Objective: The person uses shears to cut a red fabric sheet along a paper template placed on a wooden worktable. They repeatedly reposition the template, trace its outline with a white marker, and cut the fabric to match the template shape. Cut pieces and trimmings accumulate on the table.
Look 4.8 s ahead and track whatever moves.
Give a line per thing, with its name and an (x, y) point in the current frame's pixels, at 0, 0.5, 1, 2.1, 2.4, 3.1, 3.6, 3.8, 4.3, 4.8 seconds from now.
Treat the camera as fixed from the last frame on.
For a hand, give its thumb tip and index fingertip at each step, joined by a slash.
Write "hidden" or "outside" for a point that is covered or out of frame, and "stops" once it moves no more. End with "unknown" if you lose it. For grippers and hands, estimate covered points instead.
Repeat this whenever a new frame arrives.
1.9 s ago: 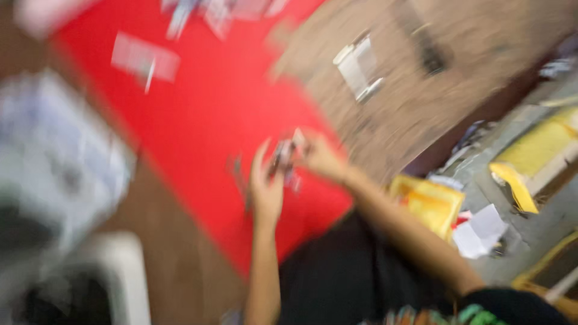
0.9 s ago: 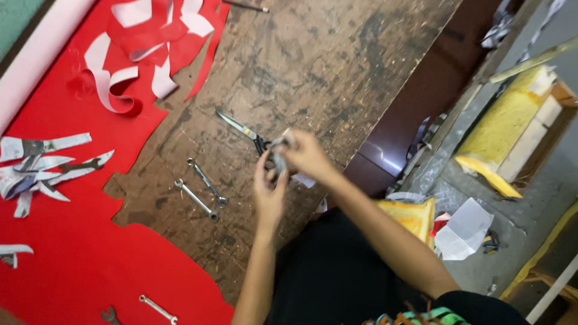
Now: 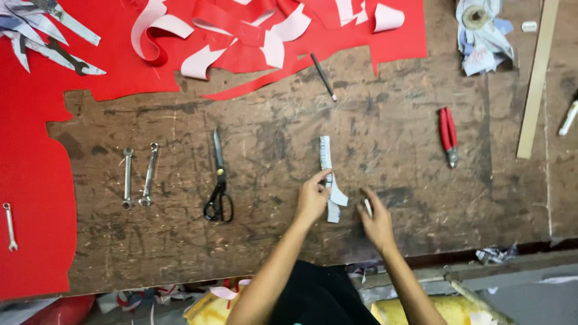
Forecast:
forked newspaper template: (328, 178) (365, 153) (477, 16) hidden hidden hidden hidden hidden hidden hidden
white marker stick: (368, 208) (447, 113) (487, 16) (431, 163) (391, 199) (356, 186) (228, 179) (191, 165) (152, 170) (118, 175)
long thin red fabric strip: (257, 83) (257, 83) (257, 83) (285, 89) (299, 103) outside hidden hidden hidden hidden
small silver wrench: (10, 227) (10, 227) (10, 227) (10, 227) (10, 227) (10, 227) (10, 227) (10, 227) (15, 220) outside
left hand: (329, 189)/(330, 168) (368, 164)/(356, 140) (477, 40)/(476, 2) (285, 93)/(277, 80) (290, 122)/(285, 118) (358, 321)/(339, 308) outside (192, 319)/(184, 316) (42, 214)/outside outside
right hand: (360, 205)/(365, 188) (439, 117)/(441, 117) (483, 20)/(483, 4) (431, 165)/(421, 152) (395, 199)/(386, 187) (355, 190)/(354, 183) (221, 182)/(224, 172) (186, 168)/(196, 167) (99, 176)/(94, 161) (119, 173)/(115, 158)

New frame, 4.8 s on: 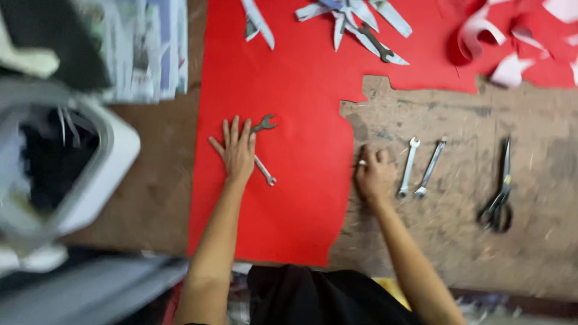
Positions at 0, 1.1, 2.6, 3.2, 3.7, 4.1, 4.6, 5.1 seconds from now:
white marker stick: (362, 162) (386, 129) (374, 123) stops
dark open-ended wrench: (253, 129) (251, 103) stops
left hand: (254, 129)/(248, 114) (300, 44)/(282, 11) (379, 205)/(390, 187) (338, 226)/(335, 200) (344, 240)/(334, 209) (369, 227)/(353, 196) (387, 238)/(366, 198) (387, 219)/(347, 168)
right hand: (364, 160)/(367, 145) (389, 127)/(399, 109) (371, 121)/(384, 105) (371, 119)/(384, 100) (370, 117)/(383, 101) (374, 117)/(385, 98) (374, 119)/(384, 103) (375, 119)/(382, 104)

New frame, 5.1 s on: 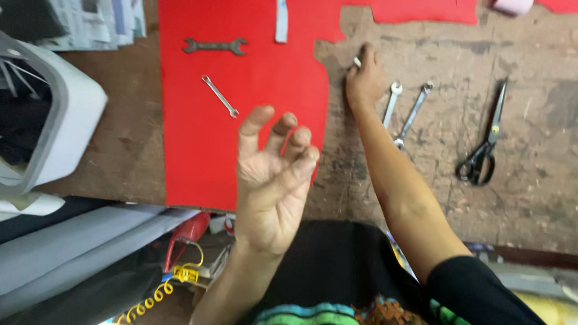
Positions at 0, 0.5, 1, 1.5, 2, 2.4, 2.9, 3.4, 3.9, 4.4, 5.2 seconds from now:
white marker stick: (357, 62) (347, 91) (344, 101) (342, 114) (347, 121) (346, 125) (347, 119) (314, 140) (308, 172) (276, 169) (351, 158)
hook-shaped newspaper template: outside outside outside outside outside outside (239, 110) (269, 152) (258, 157) (269, 142) (293, 166)
left hand: (308, 173)/(270, 118) (292, 207)/(258, 165) (222, 227)/(202, 217) (210, 147)/(211, 138) outside outside (237, 109)/(233, 103) (248, 159)/(243, 157) (243, 154)/(243, 152) (260, 134)/(259, 129) (263, 171)/(263, 151)
right hand: (357, 61)/(365, 42) (349, 90)/(353, 68) (345, 102)/(349, 80) (345, 112)/(349, 91) (352, 115)/(359, 98) (353, 117)/(361, 99) (350, 118)/(362, 96) (299, 150)/(304, 133) (288, 173)/(304, 151) (252, 185)/(269, 147) (341, 162)/(346, 160)

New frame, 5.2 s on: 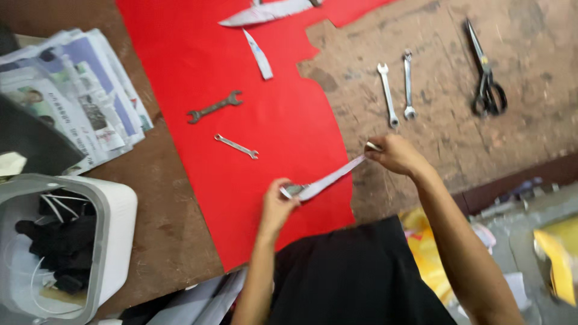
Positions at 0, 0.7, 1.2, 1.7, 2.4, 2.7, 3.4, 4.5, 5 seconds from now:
white marker stick: (373, 146) outside (386, 114) (350, 148) (350, 152) (358, 149) (347, 176) (388, 182) hidden
hook-shaped newspaper template: (323, 181) (417, 27) (420, 22) (420, 22) hidden hidden hidden hidden hidden
long leaf-shaped paper template: (269, 12) (292, 7) (264, 16) (280, 11) (278, 97) (310, 166) (329, 146) (329, 157) (329, 157)
left hand: (299, 198)/(291, 181) (260, 29)/outside (286, 59)/(269, 49) (289, 17)/outside (284, 115)/(274, 106) (319, 164)/(298, 149) (313, 110)/(299, 102) (330, 169)/(315, 137) (334, 176)/(318, 138)
right hand: (367, 154)/(369, 151) outside (374, 116)/(375, 105) (352, 149)/(350, 131) (350, 152)/(348, 136) (348, 154)/(347, 144) (332, 176)/(333, 180) (378, 178)/(382, 174) unknown

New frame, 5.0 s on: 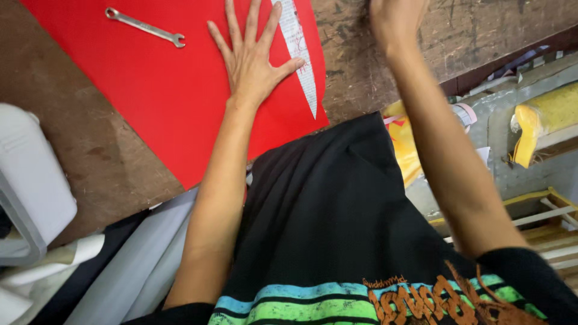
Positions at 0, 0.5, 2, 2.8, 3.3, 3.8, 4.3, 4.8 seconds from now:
white marker stick: hidden hidden (355, 74) outside outside outside outside outside
small silver wrench: (145, 27) (145, 27) (145, 27) (143, 32) (142, 21) (199, 46) (273, 13) (277, 12)
left hand: (303, 65)/(276, 4) (306, 68)/outside (299, 95)/(280, 48) (184, 51)/(154, 30) (169, 36)/(140, 14) (206, 62)/(201, 59) (274, 26)/(270, 17) (280, 21)/(270, 16)

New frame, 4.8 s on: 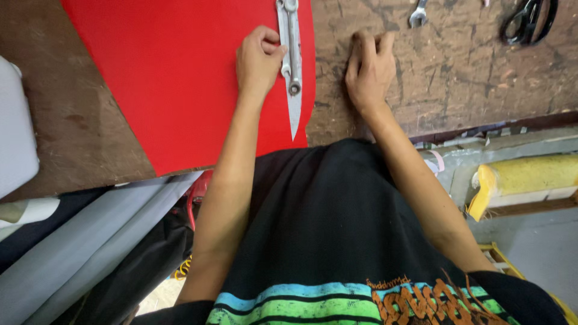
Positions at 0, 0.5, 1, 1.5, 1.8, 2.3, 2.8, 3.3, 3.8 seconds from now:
silver ratchet wrench: (293, 47) (293, 47) (293, 47) (293, 47) (293, 47) (293, 38) (294, 60) stops
small silver wrench: (283, 39) (283, 42) (249, 63) (244, 66) stops
left hand: (285, 45)/(277, 38) (284, 47)/(272, 45) (257, 66)/(247, 63) (251, 81)/(235, 43) (251, 88)/(239, 52) (249, 74)/(232, 44) (249, 77)/(234, 49) (291, 128)/(291, 103) (273, 118)/(273, 103)
right hand: (354, 37)/(355, 25) (358, 36)/(359, 25) (354, 52)/(357, 40) (335, 65)/(336, 54) (337, 66)/(339, 58) (287, 58)/(298, 38) (318, 54)/(321, 44) (351, 83)/(351, 79) (388, 89)/(392, 79)

